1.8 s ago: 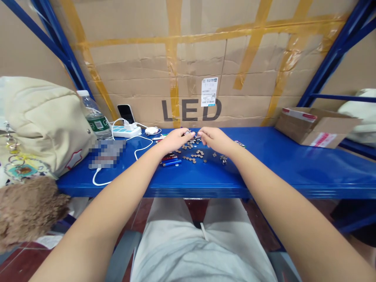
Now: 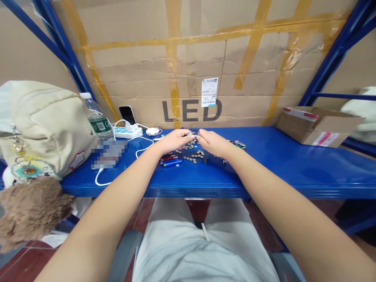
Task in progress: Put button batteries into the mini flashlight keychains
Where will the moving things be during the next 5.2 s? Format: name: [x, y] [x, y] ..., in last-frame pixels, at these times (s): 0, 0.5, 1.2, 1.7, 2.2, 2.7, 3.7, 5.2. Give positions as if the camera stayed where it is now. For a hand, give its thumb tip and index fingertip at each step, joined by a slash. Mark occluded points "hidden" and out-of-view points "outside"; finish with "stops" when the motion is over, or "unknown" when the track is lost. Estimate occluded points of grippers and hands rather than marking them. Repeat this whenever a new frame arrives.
green mini flashlight: hidden hidden [159, 154] [159, 154] [162, 153] [180, 143] [185, 147] [185, 148]
dark blue mini flashlight: [193, 136] [188, 130] hidden hidden hidden hidden hidden hidden
silver button battery: hidden hidden hidden hidden [201, 153] [200, 153] [191, 144] hidden
left hand: [196, 136]/[192, 142] [191, 128]/[190, 131] [163, 142]/[161, 142] [161, 150]/[160, 151] [158, 155]/[158, 154] [178, 147]/[178, 144] [185, 152]/[186, 148] [184, 152]/[183, 150]
right hand: [196, 136]/[200, 141] [203, 133]/[203, 137] [200, 142]/[198, 144] [203, 150]/[200, 152] [206, 155]/[203, 155] [204, 156]/[201, 156] [193, 145]/[193, 143] [202, 149]/[200, 150]

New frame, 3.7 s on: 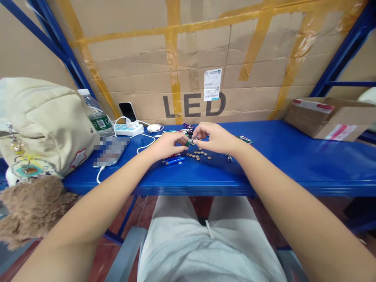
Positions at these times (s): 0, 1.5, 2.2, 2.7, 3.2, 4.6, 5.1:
silver button battery: hidden [202, 146] [190, 140] hidden hidden hidden hidden
silver button battery: hidden hidden hidden hidden hidden [202, 145] [194, 138]
right hand: [195, 142]/[195, 139] [205, 145]/[203, 146] [192, 140]/[190, 137] [200, 140]/[199, 142] [200, 142]/[201, 144] [202, 143]/[204, 145] [192, 138]/[195, 141]

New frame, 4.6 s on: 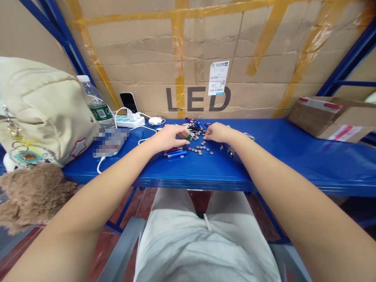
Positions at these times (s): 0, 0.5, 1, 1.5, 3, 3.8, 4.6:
green mini flashlight: [189, 138] [190, 137] [189, 137] [189, 137] [184, 130] [185, 133] [188, 136]
silver button battery: [204, 139] [197, 132] [193, 135] hidden hidden hidden hidden
silver button battery: hidden hidden hidden hidden hidden [208, 140] [197, 133]
left hand: [188, 143]/[188, 139] [189, 143]/[189, 140] [189, 143]/[189, 140] [188, 143]/[188, 139] [183, 135]/[183, 131] [185, 139]/[184, 135] [187, 142]/[188, 140]
right hand: [204, 138]/[206, 140] [196, 131]/[198, 135] [191, 133]/[195, 134] [209, 144]/[204, 144] [205, 137]/[200, 136] [211, 137]/[204, 138] [197, 135]/[196, 131]

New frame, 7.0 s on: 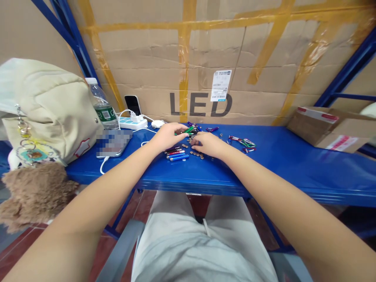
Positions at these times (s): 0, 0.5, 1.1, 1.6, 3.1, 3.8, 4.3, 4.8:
green mini flashlight: [189, 130] [190, 131] [191, 135] [191, 138] [195, 134] stops
left hand: [186, 134]/[189, 130] [187, 135]/[192, 131] [187, 138]/[192, 134] [187, 143]/[191, 139] [190, 135]/[192, 133] [191, 136]/[197, 131] stops
right hand: [193, 146]/[191, 146] [194, 145]/[190, 144] [196, 144]/[190, 144] [199, 139]/[197, 134] [201, 135]/[205, 131] [201, 132]/[198, 131] [200, 135]/[197, 135] [200, 134]/[198, 134]

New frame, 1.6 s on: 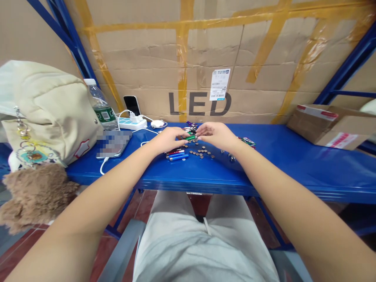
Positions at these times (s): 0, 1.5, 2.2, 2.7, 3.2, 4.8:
green mini flashlight: [190, 138] [194, 133] [194, 132] [194, 134] [194, 134] [179, 130]
left hand: [186, 142]/[190, 139] [189, 134]/[191, 133] [190, 135]/[196, 130] [191, 137]/[196, 133] [190, 136]/[197, 132] [183, 125]/[184, 126]
right hand: [198, 138]/[196, 133] [201, 134]/[204, 131] [201, 131]/[197, 130] [200, 134]/[197, 134] [199, 133]/[198, 134] [225, 123]/[227, 129]

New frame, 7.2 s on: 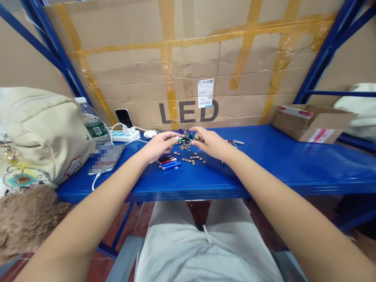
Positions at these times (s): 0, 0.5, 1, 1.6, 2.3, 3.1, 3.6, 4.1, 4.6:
red mini flashlight: hidden hidden hidden hidden hidden hidden hidden [160, 140] [165, 133]
green end cap with keychain clasp: [190, 136] [186, 144] [188, 144] [186, 147] [186, 143] hidden hidden hidden hidden
left hand: [180, 138]/[182, 138] [185, 142]/[182, 147] [187, 149]/[184, 142] [186, 158]/[188, 144] [185, 149]/[185, 138] [195, 130]/[194, 129] [184, 130]/[184, 129] [157, 144]/[159, 143] [163, 137]/[164, 136]
right hand: [192, 141]/[188, 132] [187, 147]/[190, 144] [191, 144]/[194, 143] [187, 149]/[190, 146] [186, 146]/[188, 145] [206, 131]/[208, 137] [205, 136]/[207, 141] [203, 140]/[205, 143] [199, 150]/[198, 150]

